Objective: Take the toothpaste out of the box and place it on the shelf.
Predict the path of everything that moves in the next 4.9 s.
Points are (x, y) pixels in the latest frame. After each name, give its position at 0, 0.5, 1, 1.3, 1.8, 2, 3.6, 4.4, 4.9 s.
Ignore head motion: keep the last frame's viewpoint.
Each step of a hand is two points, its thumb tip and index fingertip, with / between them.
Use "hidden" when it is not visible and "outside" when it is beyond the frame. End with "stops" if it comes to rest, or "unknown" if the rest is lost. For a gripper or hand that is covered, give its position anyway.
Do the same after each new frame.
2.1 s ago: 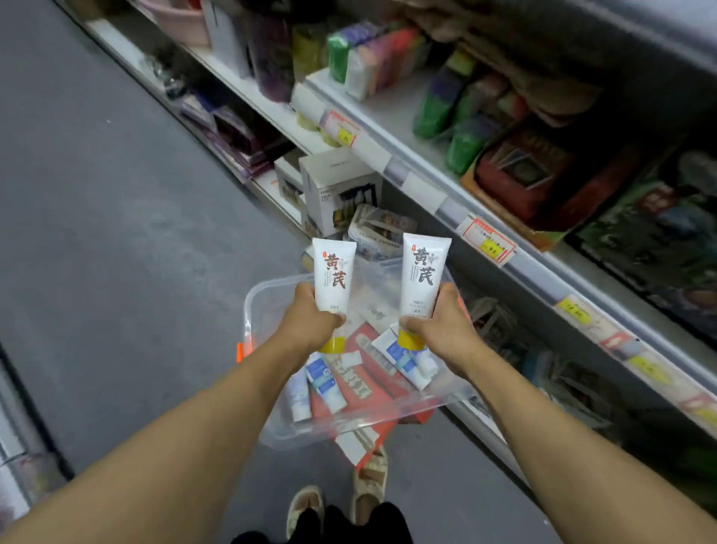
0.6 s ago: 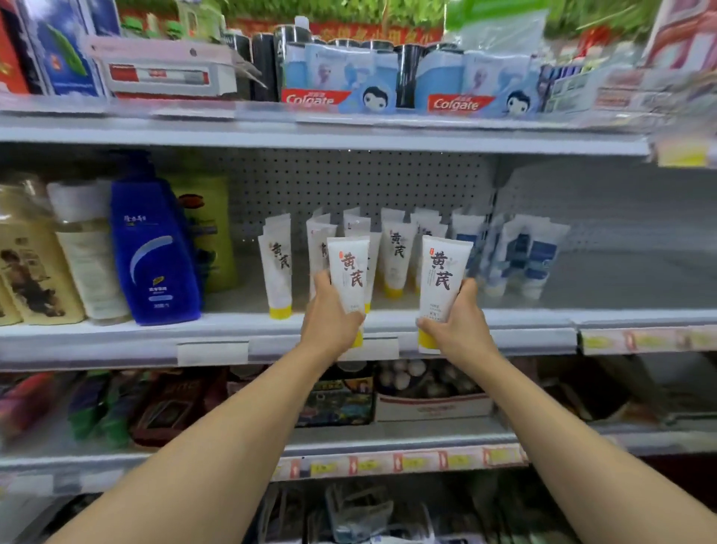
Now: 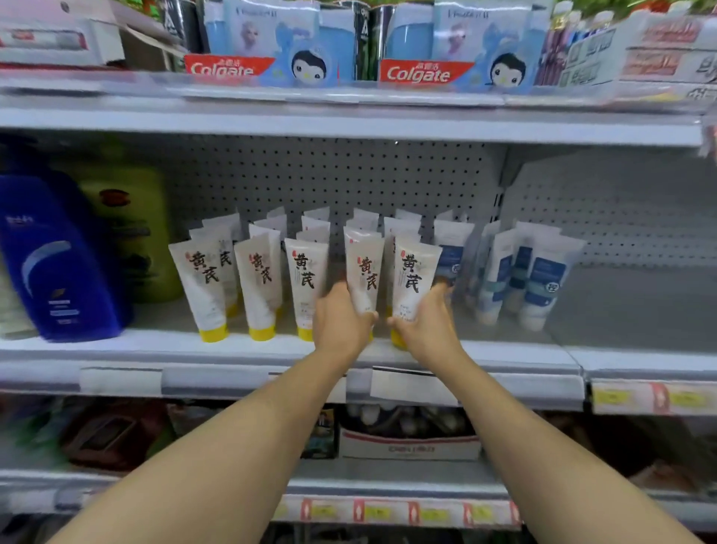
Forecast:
left hand: (376, 310)/(354, 293) (369, 305)/(347, 286) (360, 311)/(335, 300) (276, 339)/(260, 323) outside outside outside outside outside
right hand: (391, 314)/(420, 287) (389, 321)/(413, 291) (378, 378)/(399, 339) (269, 454)/(298, 395) outside outside outside outside outside

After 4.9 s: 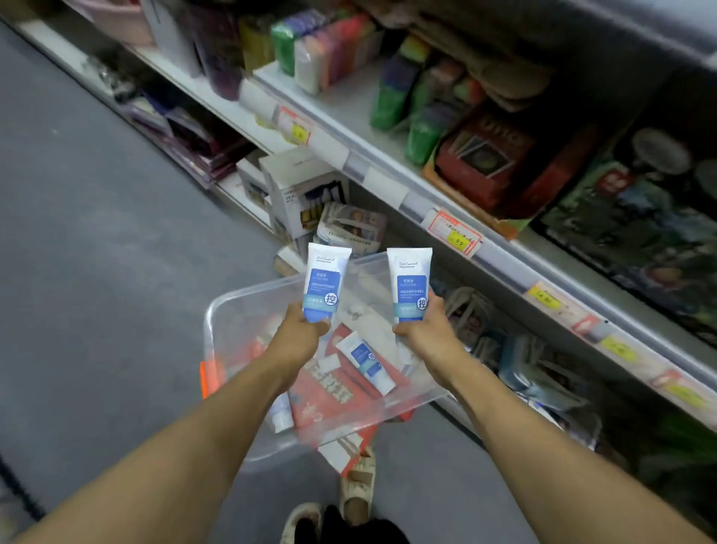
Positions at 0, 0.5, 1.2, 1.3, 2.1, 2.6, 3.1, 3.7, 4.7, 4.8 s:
white tube with blue label: (324, 286) (431, 189) hidden hidden hidden outside outside hidden hidden hidden
white tube with blue label: (410, 287) (694, 248) hidden hidden hidden hidden hidden hidden hidden hidden
left hand: (326, 316)/(321, 306) (441, 244)/(421, 205) unknown
right hand: (396, 325)/(413, 295) (607, 291)/(676, 260) unknown

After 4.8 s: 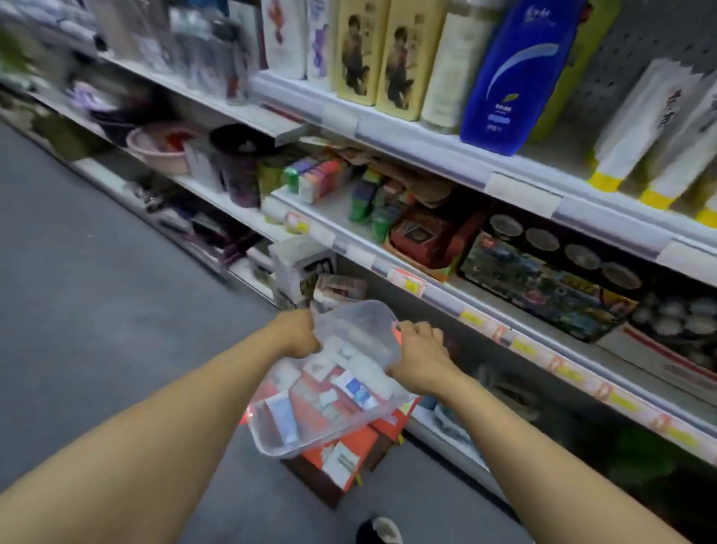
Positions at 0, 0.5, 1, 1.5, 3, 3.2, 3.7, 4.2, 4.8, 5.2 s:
white tube with blue label: (282, 417) (282, 417) (286, 399) (282, 408) (399, 253) (458, 236) (690, 221) outside outside outside
white tube with blue label: (355, 390) (355, 390) (351, 379) (351, 384) (484, 269) (565, 261) outside outside outside outside
left hand: (322, 340)/(308, 325) (288, 391)/(277, 385) (299, 415)/(282, 413) (297, 418)/(278, 421) (401, 275)/(402, 254) (456, 257)/(457, 236) (683, 247)/(680, 219) outside outside outside
right hand: (383, 365)/(400, 322) (359, 368)/(364, 351) (360, 395)/(365, 379) (358, 403)/(363, 385) (453, 290)/(486, 274) (515, 281)/(562, 267) outside outside outside outside

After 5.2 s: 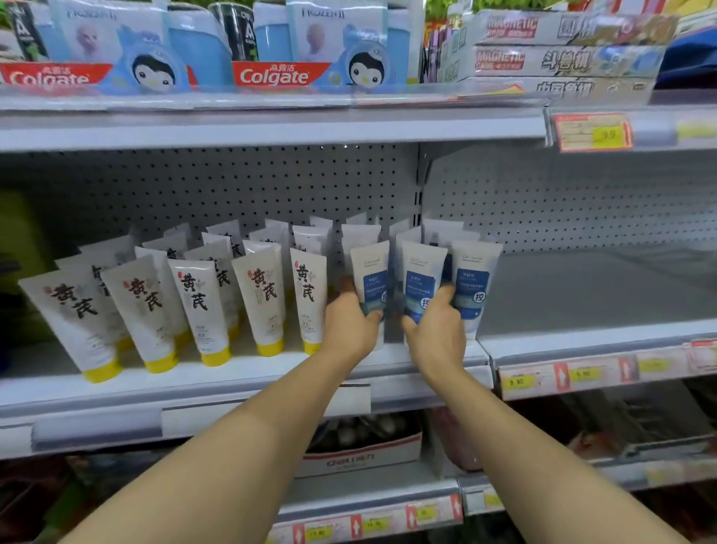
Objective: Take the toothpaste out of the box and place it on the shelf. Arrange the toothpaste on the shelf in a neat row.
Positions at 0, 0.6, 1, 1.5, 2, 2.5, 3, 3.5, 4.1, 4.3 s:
white tube with blue label: (372, 286) (357, 297) stops
white tube with yellow cap: (74, 322) (74, 322) (74, 322) (74, 322) (74, 322) (74, 326) (59, 327) (54, 326) (52, 301) (52, 301)
white tube with yellow cap: (143, 314) (143, 314) (143, 314) (143, 314) (143, 314) (143, 318) (129, 320) (119, 321) (124, 297) (124, 297)
left hand: (377, 308)/(363, 294) (391, 324)/(353, 304) (236, 389)/(220, 350) outside (27, 335)/(0, 288) (76, 310)/(69, 298) (52, 310)/(59, 300) (54, 304)/(55, 287) (170, 270)/(168, 248) (204, 276)/(210, 251)
right hand: (406, 314)/(436, 294) (400, 395)/(424, 349) (250, 477)/(294, 394) (49, 470)/(114, 364) (118, 309)/(118, 245) (124, 287)/(114, 264) (100, 281)/(104, 265) (102, 290)/(108, 241) (229, 274)/(214, 232) (247, 268)/(227, 254)

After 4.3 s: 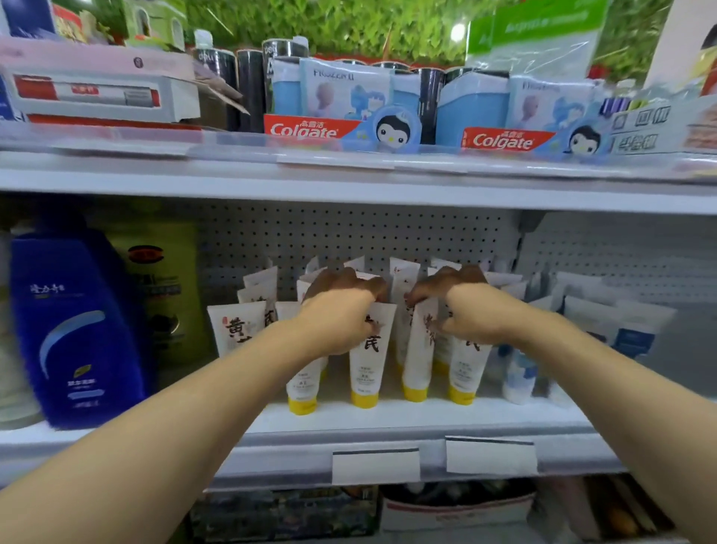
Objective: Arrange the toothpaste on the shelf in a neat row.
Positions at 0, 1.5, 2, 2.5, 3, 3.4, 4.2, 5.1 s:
white tube with blue label: (636, 334) (636, 334) (636, 334) (636, 334) (636, 334) (634, 351) (622, 354) (622, 354)
white tube with blue label: (523, 368) (523, 368) (523, 368) (529, 348) (523, 350) stops
white tube with blue label: (588, 325) (588, 325) (588, 325) (583, 353) (572, 351) (567, 355) stops
left hand: (383, 318)/(382, 292) (399, 326)/(393, 298) (513, 306)/(490, 283) (549, 313)/(537, 293) (538, 317)/(538, 304) (557, 288)/(547, 278) (576, 288)/(551, 287) (562, 297)/(560, 291)
right hand: (430, 314)/(402, 297) (475, 319)/(456, 295) (575, 275)/(548, 262) (580, 323)/(565, 297) (579, 324)/(561, 300) (629, 318)/(615, 302) (604, 286)/(601, 290) (607, 295)/(597, 295)

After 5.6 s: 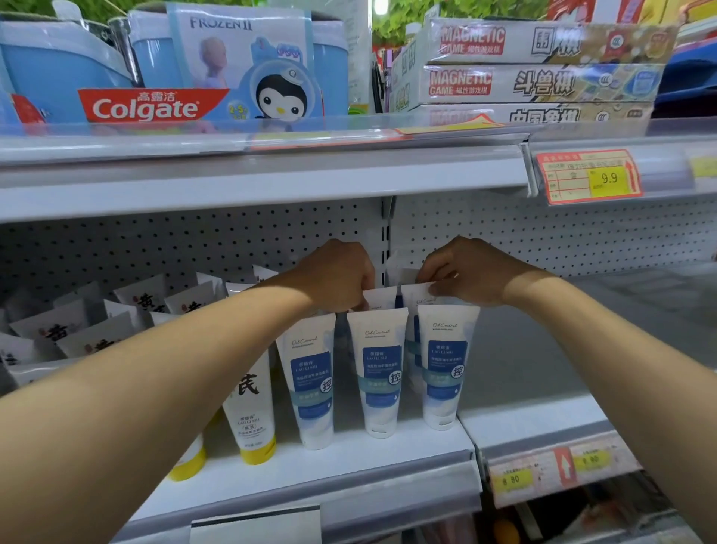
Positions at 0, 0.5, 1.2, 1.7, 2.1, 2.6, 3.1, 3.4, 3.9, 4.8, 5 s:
white tube with blue label: (301, 327) (301, 327) (301, 327) (300, 310) (301, 310) (297, 310) hidden hidden hidden hidden hidden
white tube with blue label: (380, 298) (378, 298) (363, 300) hidden hidden hidden hidden hidden hidden hidden hidden
left hand: (372, 305)/(372, 298) (370, 303)/(373, 295) (307, 282)/(316, 271) (239, 323)/(259, 307) (258, 316)/(263, 306) (245, 300)/(255, 291) (114, 310)/(123, 305) (111, 345)/(104, 341) (99, 349)/(112, 333) outside outside
right hand: (428, 285)/(414, 287) (443, 336)/(443, 329) (383, 293)/(369, 272) (300, 312)/(293, 309) (302, 310)/(311, 311) (300, 313)/(307, 313) (167, 312)/(175, 300) (166, 339)/(179, 330) (162, 344)/(165, 332) outside/(32, 343) (7, 358)/(22, 357)

